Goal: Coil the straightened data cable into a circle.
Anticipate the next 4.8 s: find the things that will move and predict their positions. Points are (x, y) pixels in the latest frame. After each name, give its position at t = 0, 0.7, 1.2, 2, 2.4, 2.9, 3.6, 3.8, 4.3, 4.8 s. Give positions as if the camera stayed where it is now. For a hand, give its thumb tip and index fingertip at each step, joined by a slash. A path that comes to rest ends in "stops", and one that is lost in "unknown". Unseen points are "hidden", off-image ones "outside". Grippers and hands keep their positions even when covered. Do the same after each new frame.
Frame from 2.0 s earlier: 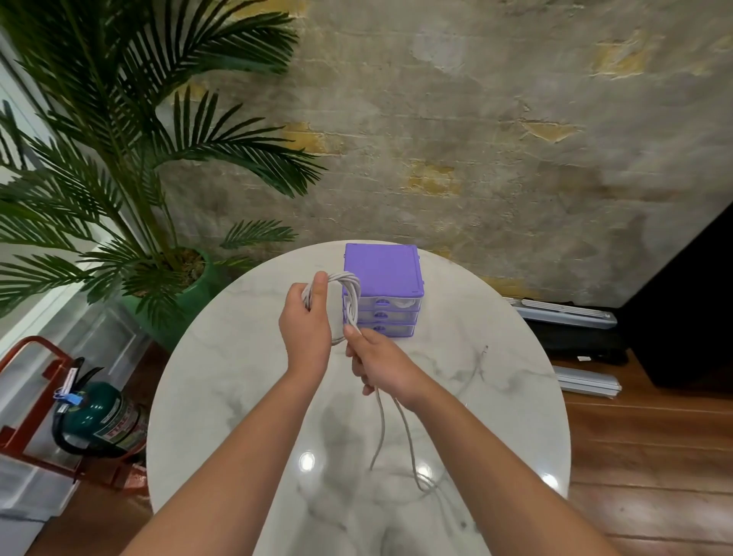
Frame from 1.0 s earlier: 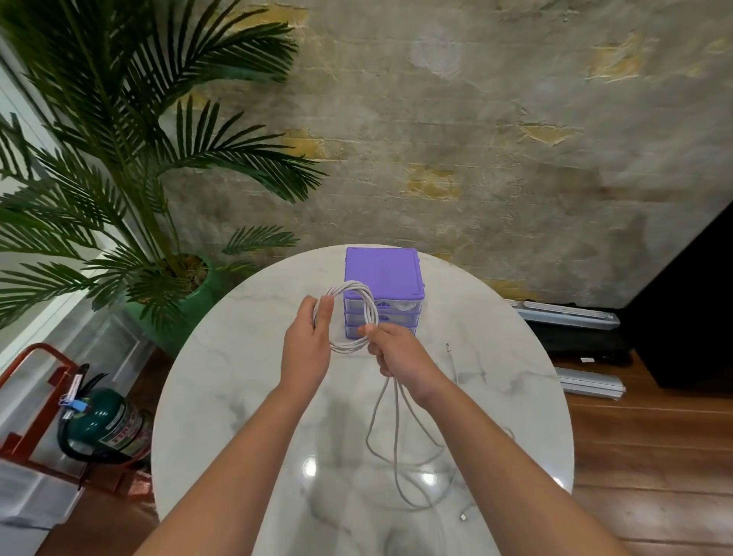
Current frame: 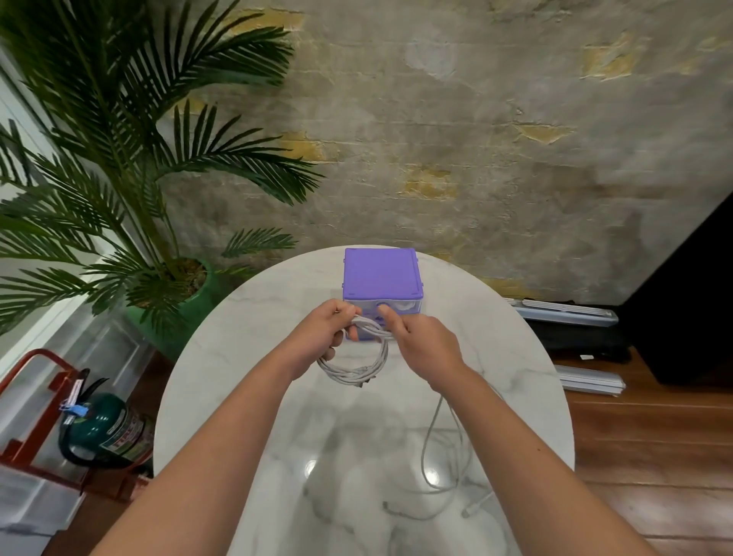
bundle of white data cables: (357, 350) (372, 358) (364, 323) (362, 352) (364, 353) (373, 334) (378, 329) (380, 332) (384, 334) (369, 336)
left hand: (354, 306)/(360, 317) (387, 328)/(385, 336) (351, 287)/(355, 303) (360, 309)/(363, 332) (366, 309)/(362, 338) (350, 300)/(360, 319) (341, 300)/(350, 323) (350, 305)/(358, 326) (356, 304)/(365, 324) (351, 298)/(364, 317)
right hand: (383, 307)/(391, 342) (389, 289)/(397, 326) (404, 311)/(398, 339) (385, 332)/(377, 329) (390, 316)/(378, 317) (400, 329)/(392, 337) (392, 342)/(370, 345) (397, 335)/(388, 333) (394, 346)/(369, 337) (382, 342)/(374, 330)

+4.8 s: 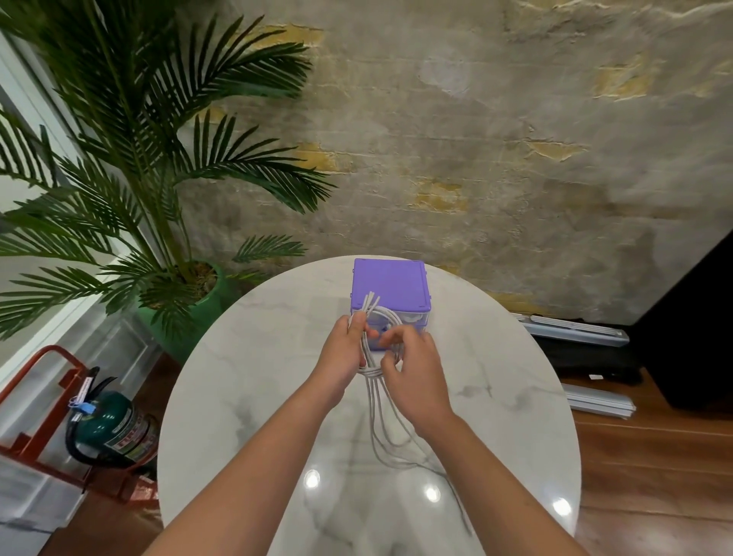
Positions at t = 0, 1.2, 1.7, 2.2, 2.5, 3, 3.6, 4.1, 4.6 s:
bundle of white data cables: (376, 347) (378, 350) (377, 351) (375, 329) (364, 324) (371, 324) (341, 310) (353, 318) (371, 327)
left hand: (359, 309)/(371, 328) (360, 322)/(363, 342) (394, 363)/(363, 345) (385, 342)/(349, 330) (362, 333)/(330, 327) (367, 323)/(340, 323) (349, 309)/(318, 309) (367, 328)/(335, 317) (376, 317)/(355, 320)
right hand: (389, 353)/(381, 342) (391, 338)/(374, 343) (395, 321)/(387, 343) (366, 363)/(366, 350) (415, 314)/(399, 342) (441, 292)/(430, 314) (403, 355)/(399, 381) (384, 333)/(383, 353) (386, 341)/(391, 343)

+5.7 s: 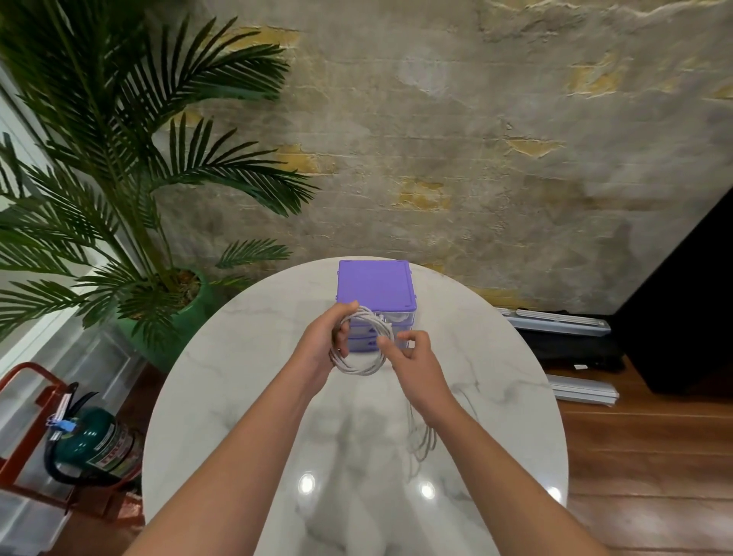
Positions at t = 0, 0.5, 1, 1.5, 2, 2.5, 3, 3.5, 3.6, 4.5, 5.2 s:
bundle of white data cables: (364, 340) (364, 349) (379, 359) (384, 386) (380, 346) (355, 309) (375, 336) (375, 334) (373, 337) (368, 344) (352, 331)
left hand: (357, 307)/(353, 320) (351, 307)/(361, 332) (390, 352)/(388, 325) (396, 366)/(387, 357) (368, 305)/(366, 334) (318, 262)/(327, 298) (350, 288)/(351, 328) (357, 297)/(365, 336) (357, 300)/(367, 336) (358, 314)/(358, 328) (324, 293)/(332, 316)
right hand: (380, 338)/(389, 343) (382, 339)/(400, 367) (408, 309)/(416, 352) (387, 316)/(410, 351) (411, 322)/(403, 329) (397, 377)/(398, 376) (404, 362)/(401, 369) (407, 333)/(390, 332) (394, 341)/(378, 339) (359, 370)/(357, 397) (351, 406)/(353, 382)

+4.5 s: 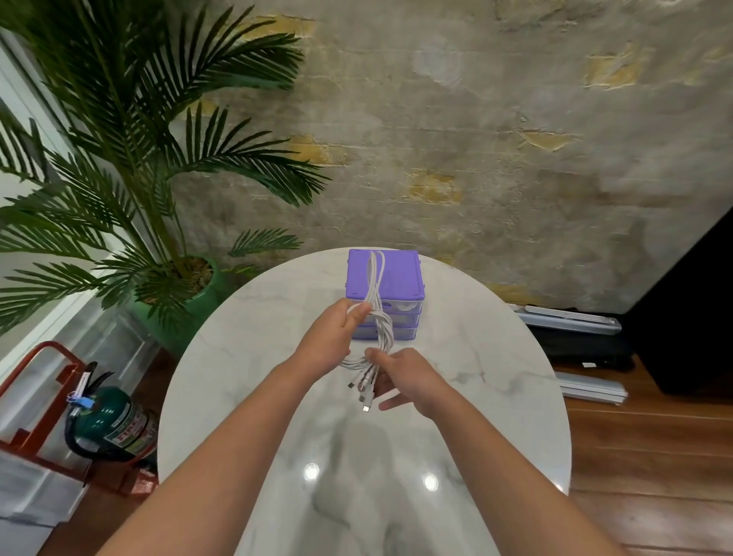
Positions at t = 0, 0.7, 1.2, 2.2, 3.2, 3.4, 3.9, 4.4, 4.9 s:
bundle of white data cables: (376, 328) (360, 316) (362, 314) (368, 303) stops
left hand: (367, 298)/(366, 312) (334, 277)/(342, 300) (344, 277)/(350, 294) (351, 266)/(350, 290) (351, 261)/(347, 291) (348, 261)/(344, 289) (358, 262)/(353, 293) (353, 262)/(344, 292) (352, 272)/(353, 300)
right hand: (367, 353)/(364, 379) (358, 388)/(361, 366) (375, 321)/(368, 349) (364, 319)/(373, 335) (372, 309)/(378, 326) (372, 318)/(378, 332) (378, 316)/(388, 326) (376, 324)/(384, 336) (395, 299)/(400, 328)

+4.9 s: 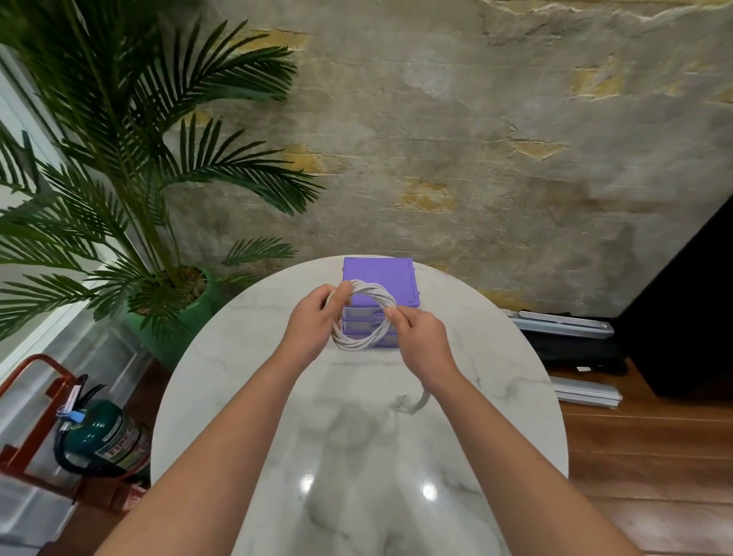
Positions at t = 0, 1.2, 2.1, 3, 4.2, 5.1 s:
bundle of white data cables: (363, 314) (375, 344) (380, 316) (385, 317) (357, 302) (359, 311)
left hand: (347, 281)/(349, 309) (382, 305)/(380, 309) (362, 284)/(364, 291) (374, 286)/(374, 289) (335, 263)/(332, 265) (329, 270)/(323, 295)
right hand: (390, 306)/(395, 335) (401, 328)/(388, 315) (407, 331)/(402, 329) (408, 323)/(380, 324) (359, 368)/(353, 381) (371, 316)/(386, 337)

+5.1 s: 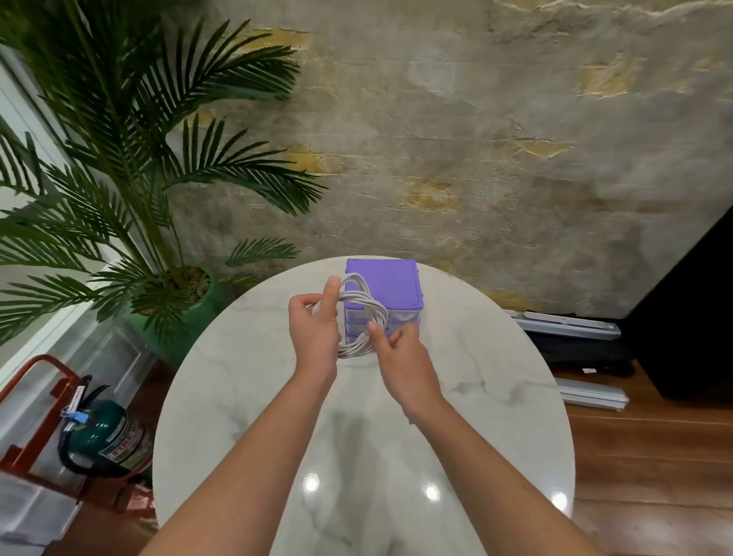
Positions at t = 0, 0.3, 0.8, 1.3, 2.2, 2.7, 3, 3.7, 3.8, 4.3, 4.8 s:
bundle of white data cables: (362, 315) (356, 308) (371, 317) (369, 346) (363, 376) (365, 365) (364, 364) (363, 374) (371, 381) (374, 376) (366, 373)
left hand: (331, 273)/(325, 298) (326, 262)/(313, 286) (340, 277)/(337, 298) (347, 313)/(350, 325) (372, 338)/(358, 340) (345, 324)/(365, 330) (342, 332)/(338, 345) (366, 335)/(358, 344) (378, 350)/(356, 355) (373, 324)/(367, 336) (359, 319)/(378, 335)
right hand: (374, 320)/(389, 342) (364, 332)/(369, 352) (371, 326)/(384, 324) (387, 328)/(397, 326) (382, 353)/(398, 356) (390, 341)/(385, 326) (382, 344)/(396, 345) (384, 341)/(384, 345) (386, 337)/(392, 353) (401, 344)/(390, 338) (391, 343)/(384, 364)

